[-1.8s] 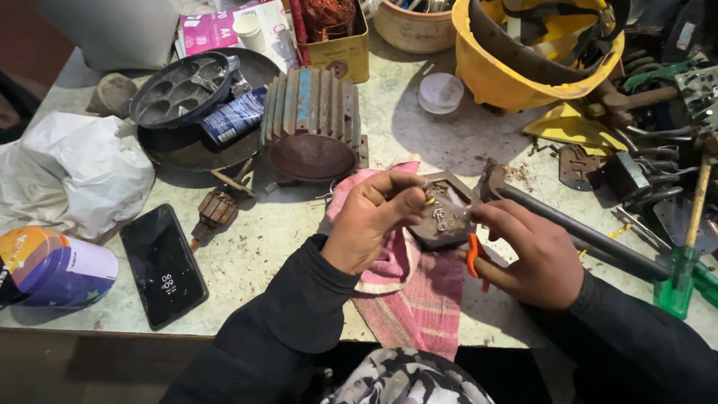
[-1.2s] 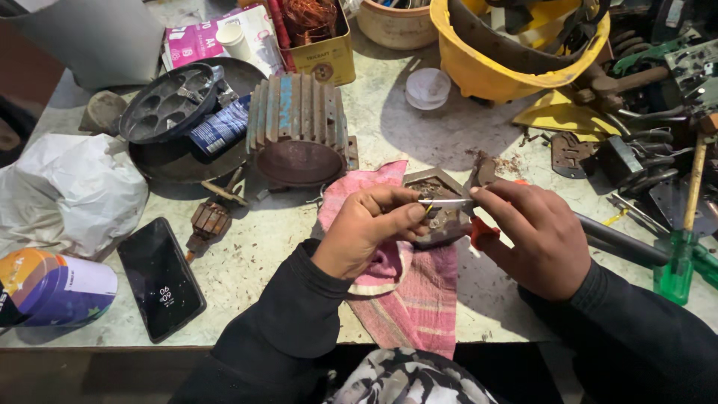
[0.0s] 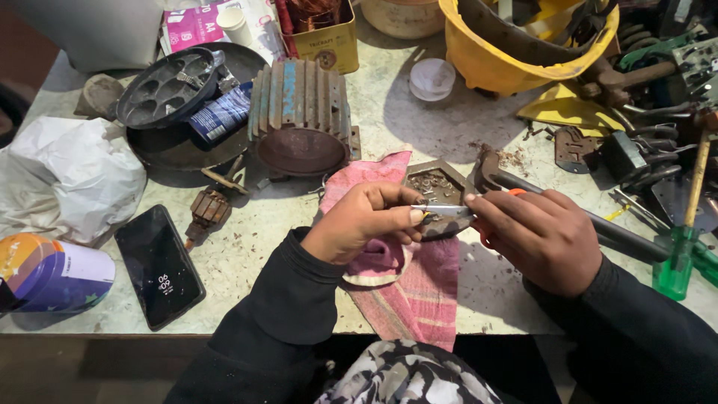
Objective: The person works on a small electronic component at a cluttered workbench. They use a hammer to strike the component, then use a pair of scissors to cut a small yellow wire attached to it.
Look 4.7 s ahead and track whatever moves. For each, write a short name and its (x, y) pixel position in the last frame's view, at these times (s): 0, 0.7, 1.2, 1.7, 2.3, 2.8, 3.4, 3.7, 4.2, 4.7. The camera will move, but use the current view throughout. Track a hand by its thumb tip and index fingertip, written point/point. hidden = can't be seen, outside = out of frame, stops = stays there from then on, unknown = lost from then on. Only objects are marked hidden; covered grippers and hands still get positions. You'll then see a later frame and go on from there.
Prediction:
orange-handled scissors: (471, 217) (464, 221) (469, 229) (486, 231) (478, 231) (483, 236) (485, 234) (484, 226) (538, 194) (551, 186)
small electronic component with yellow tape: (426, 213) (429, 212) (425, 207) (426, 195) (425, 199) (427, 201) (429, 203) (426, 192) (425, 185) (433, 189)
left hand: (412, 216)/(424, 207) (419, 216)/(427, 212) (415, 210)/(425, 207) (410, 197)/(421, 185) (419, 215)/(422, 189) (423, 220)/(424, 194) (419, 218)/(426, 196) (413, 203)/(418, 181) (411, 192)/(423, 173) (420, 192)/(425, 177)
right hand: (481, 234)/(469, 197) (472, 249)/(460, 201) (475, 250)/(462, 209) (489, 251)/(473, 202) (491, 254)/(472, 209) (487, 258)/(467, 213) (491, 257)/(475, 218) (484, 247)/(480, 207) (534, 206)/(547, 178) (558, 197)/(558, 182)

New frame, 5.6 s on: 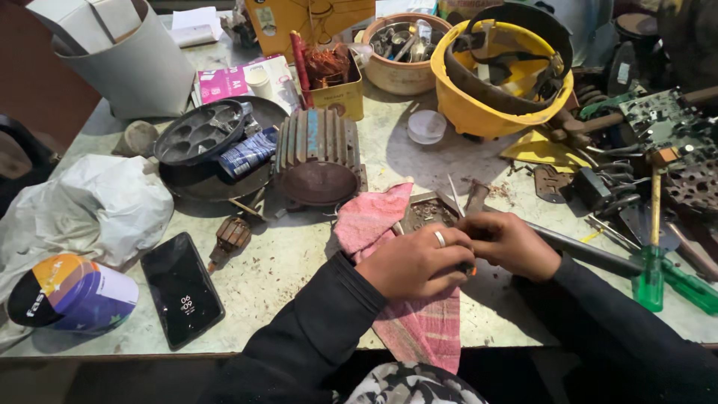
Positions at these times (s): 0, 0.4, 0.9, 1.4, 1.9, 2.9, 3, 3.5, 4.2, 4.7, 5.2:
orange-handled scissors: (461, 213) (539, 225) (528, 212) (535, 208) stops
small electronic component with yellow tape: (443, 221) (448, 223) (437, 213) (441, 214) (444, 221) (447, 238) (448, 239) (439, 224) stops
left hand: (462, 281)/(471, 267) (442, 229)/(444, 213) (427, 217)/(432, 203) (434, 223)/(442, 203) (437, 231)/(446, 212) (435, 246)/(442, 229) (435, 246)/(444, 230) (427, 227)/(430, 205) (435, 242)/(430, 222) (432, 231)/(429, 217) (436, 236)/(433, 219)
right hand: (464, 248)/(457, 236) (538, 221)/(521, 192) (540, 207)/(526, 189) (491, 204)/(489, 190) (454, 223)/(455, 213) (454, 239)/(453, 231) (454, 237)/(452, 231) (450, 237)/(448, 221) (452, 240)/(446, 228) (452, 235)/(452, 226) (454, 234)/(459, 219)

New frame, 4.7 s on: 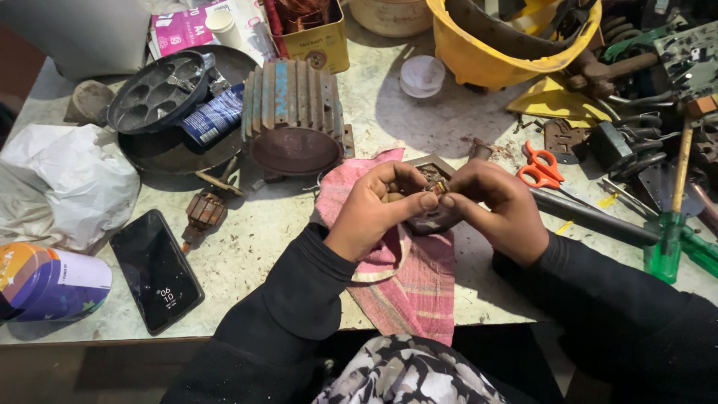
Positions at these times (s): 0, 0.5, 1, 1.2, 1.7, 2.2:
small electronic component with yellow tape: (438, 190) (440, 192) (439, 198) (428, 188) (419, 182) (426, 189)
right hand: (450, 201)/(449, 191) (452, 201)/(457, 184) (464, 188)/(458, 183) (461, 211)/(458, 204) (485, 185)/(485, 181) (484, 182)/(485, 178)

